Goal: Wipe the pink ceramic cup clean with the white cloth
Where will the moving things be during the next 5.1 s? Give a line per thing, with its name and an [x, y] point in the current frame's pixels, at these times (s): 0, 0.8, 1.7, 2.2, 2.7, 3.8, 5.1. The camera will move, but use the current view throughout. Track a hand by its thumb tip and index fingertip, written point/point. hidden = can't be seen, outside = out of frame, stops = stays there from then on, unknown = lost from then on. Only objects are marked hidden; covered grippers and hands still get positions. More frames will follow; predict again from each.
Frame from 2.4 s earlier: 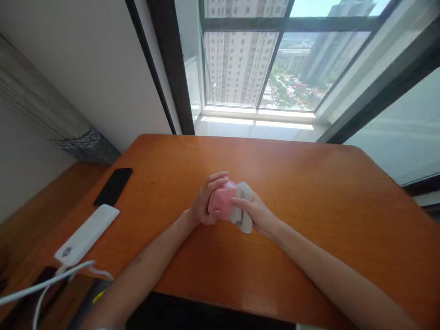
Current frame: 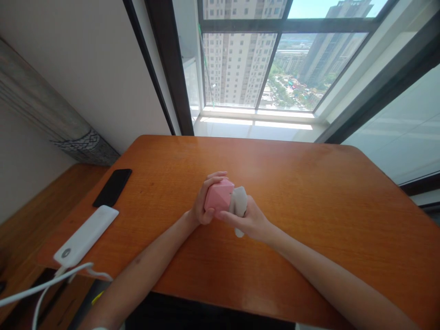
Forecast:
pink faceted ceramic cup: [219, 198] [228, 195] [226, 193] [222, 198] [223, 195] [232, 204] [230, 199]
white cloth: [239, 205] [247, 207] [246, 199] [240, 207] [238, 211] [251, 211] [247, 210]
left hand: [213, 216]/[221, 181] [221, 219]/[223, 176] [206, 206]/[216, 169] [214, 216]/[221, 176] [212, 211]/[222, 173] [229, 227]/[236, 190] [230, 212]/[229, 180]
right hand: [218, 214]/[231, 217] [234, 187]/[230, 188] [223, 204]/[237, 210] [224, 203]/[231, 215] [224, 216]/[232, 221] [239, 190]/[230, 191] [243, 187]/[232, 194]

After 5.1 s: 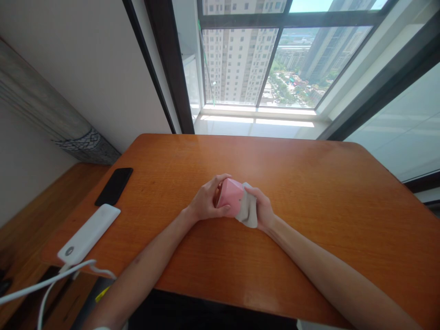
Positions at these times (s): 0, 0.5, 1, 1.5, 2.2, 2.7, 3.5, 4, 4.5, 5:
white cloth: [248, 208] [249, 205] [257, 203] [256, 204] [254, 205] [252, 207] [258, 205] stops
left hand: [231, 210]/[230, 178] [227, 208]/[232, 173] [230, 217]/[243, 195] [234, 224]/[241, 192] [239, 222]/[236, 186] [236, 206]/[232, 187] [234, 222]/[240, 187] [239, 222]/[240, 184] [240, 211]/[234, 185] [236, 231]/[243, 192]
right hand: [244, 185]/[234, 192] [248, 183]/[240, 190] [251, 181]/[241, 183] [248, 181]/[240, 186] [247, 183]/[241, 189] [245, 185]/[234, 191] [250, 181]/[242, 184] [250, 181]/[239, 187] [248, 184]/[244, 193] [249, 182]/[237, 184]

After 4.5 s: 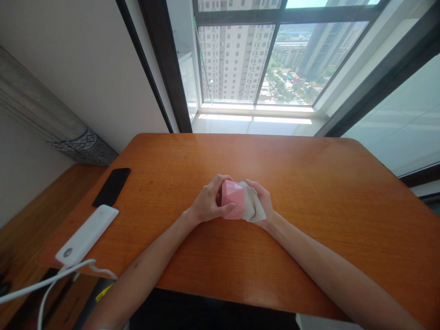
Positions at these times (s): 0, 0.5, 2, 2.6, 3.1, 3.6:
left hand: [237, 208]/[232, 183] [234, 228]/[240, 189] [238, 218]/[240, 184] [235, 208]/[238, 184] [235, 226]/[241, 186] [236, 228]/[242, 191]
right hand: [245, 181]/[241, 191] [246, 180]/[235, 181] [245, 180]/[237, 185] [243, 181]/[236, 188] [245, 180]/[231, 182] [245, 179]/[236, 183]

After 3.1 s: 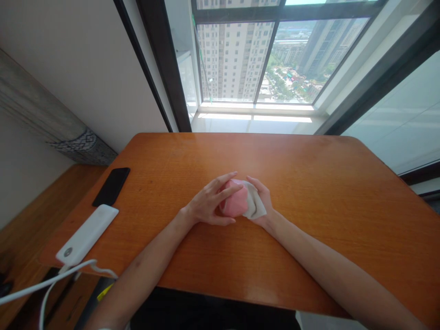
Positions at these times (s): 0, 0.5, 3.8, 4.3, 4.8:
left hand: [234, 224]/[241, 185] [236, 227]/[241, 189] [236, 201]/[232, 184] [231, 185]/[231, 189] [217, 175]/[229, 181]
right hand: [244, 179]/[231, 180] [245, 178]/[235, 182] [242, 180]/[239, 189] [241, 181]/[240, 191] unknown

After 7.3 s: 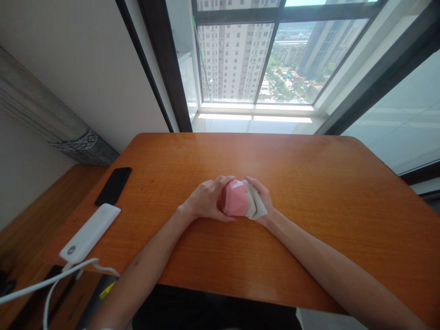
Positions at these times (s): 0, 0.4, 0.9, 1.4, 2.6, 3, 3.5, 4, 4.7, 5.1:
pink faceted ceramic cup: [236, 198] [234, 198] [229, 198] [228, 198] [235, 193] [235, 192] [233, 193] [231, 191] [231, 192] [230, 188]
white cloth: [256, 203] [252, 206] [247, 205] [239, 211] [252, 204] [254, 203] [250, 205] [248, 196] [240, 209] [248, 193]
left hand: [234, 222]/[234, 179] [233, 221]/[233, 179] [232, 214]/[235, 183] [228, 205]/[238, 188] [230, 207]/[233, 173] [236, 214]/[236, 176] [233, 216]/[234, 182] [230, 212]/[235, 183] [225, 202]/[236, 194] [223, 204]/[237, 181]
right hand: [245, 178]/[240, 187] [244, 179]/[237, 191] [235, 194]/[235, 204] [224, 222]/[231, 223] [240, 175]/[235, 183] [242, 173]/[236, 182] [241, 175]/[236, 191] [227, 203]/[240, 207] [220, 216]/[234, 215] [227, 204]/[240, 204]

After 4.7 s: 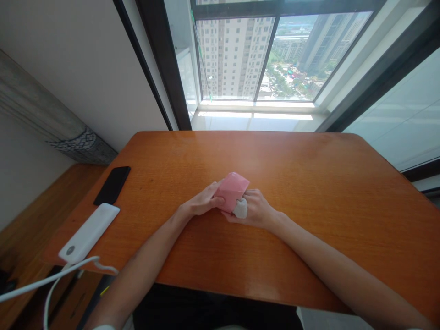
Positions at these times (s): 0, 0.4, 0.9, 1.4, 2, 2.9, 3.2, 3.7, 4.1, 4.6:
white cloth: [241, 208] [249, 192] [256, 199] [250, 201] [246, 195] [250, 193] [251, 201] [250, 202] [247, 196] [244, 199]
left hand: [225, 201]/[237, 192] [223, 203]/[237, 180] [230, 215]/[232, 168] [235, 215]/[235, 171] [231, 211]/[236, 180] [224, 208]/[231, 167] [228, 215]/[231, 167] [234, 213]/[237, 175] [231, 209]/[233, 179] [228, 203]/[237, 185]
right hand: [220, 215]/[234, 214] [227, 203]/[240, 203] [242, 172]/[237, 181] [243, 171]/[232, 186] [225, 209]/[241, 209] [226, 194]/[239, 198] [236, 176]/[233, 183] [238, 174]/[233, 184] [227, 190]/[238, 197] [221, 212]/[238, 213]

